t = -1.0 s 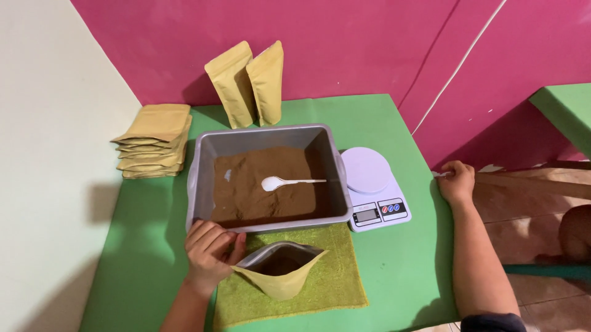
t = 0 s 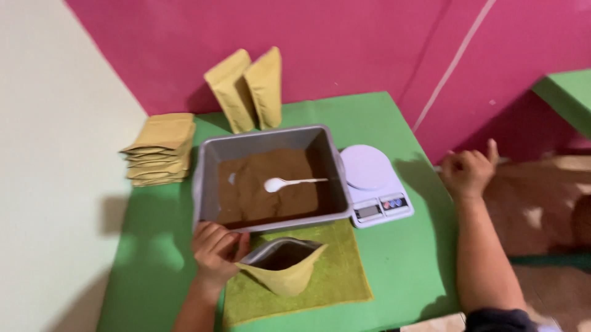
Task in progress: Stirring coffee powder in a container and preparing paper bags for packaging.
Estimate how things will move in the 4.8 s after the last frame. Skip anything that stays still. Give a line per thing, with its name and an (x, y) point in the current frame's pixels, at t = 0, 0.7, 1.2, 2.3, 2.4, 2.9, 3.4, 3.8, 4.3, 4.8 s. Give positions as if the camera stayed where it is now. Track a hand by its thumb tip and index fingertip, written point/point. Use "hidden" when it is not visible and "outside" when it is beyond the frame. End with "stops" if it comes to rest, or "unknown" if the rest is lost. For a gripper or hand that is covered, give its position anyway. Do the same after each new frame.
open kraft paper pouch: (283, 267) (283, 267) (283, 267) (288, 266) (291, 264) (306, 251) (293, 260) (286, 260) (277, 259) (279, 255)
left hand: (246, 230)/(237, 246) (248, 231)/(238, 247) (251, 233)/(233, 254) (259, 301)/(247, 273) (268, 302)/(244, 286) (265, 280)/(265, 273) (269, 278)/(272, 269) (259, 277)/(255, 278) (260, 284)/(261, 274) (264, 282)/(265, 274)
right hand: (456, 152)/(458, 170) (424, 164)/(429, 169) (422, 167)/(426, 170) (419, 183)/(419, 176) (396, 240)/(387, 224) (316, 269)/(313, 263) (312, 274)/(302, 259) (312, 264)/(307, 264) (308, 267)/(310, 264) (307, 273)/(311, 264)

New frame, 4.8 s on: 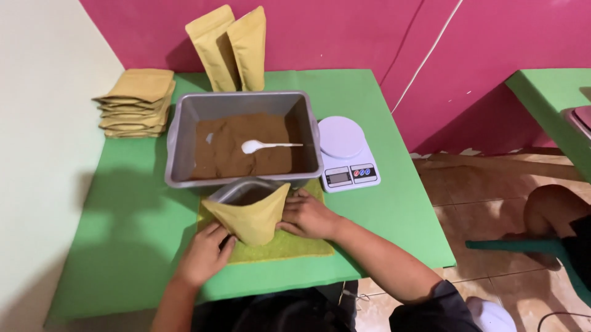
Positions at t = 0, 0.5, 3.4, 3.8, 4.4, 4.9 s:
open kraft paper pouch: (249, 213) (253, 206) (252, 212) (252, 212) (265, 208) (259, 208)

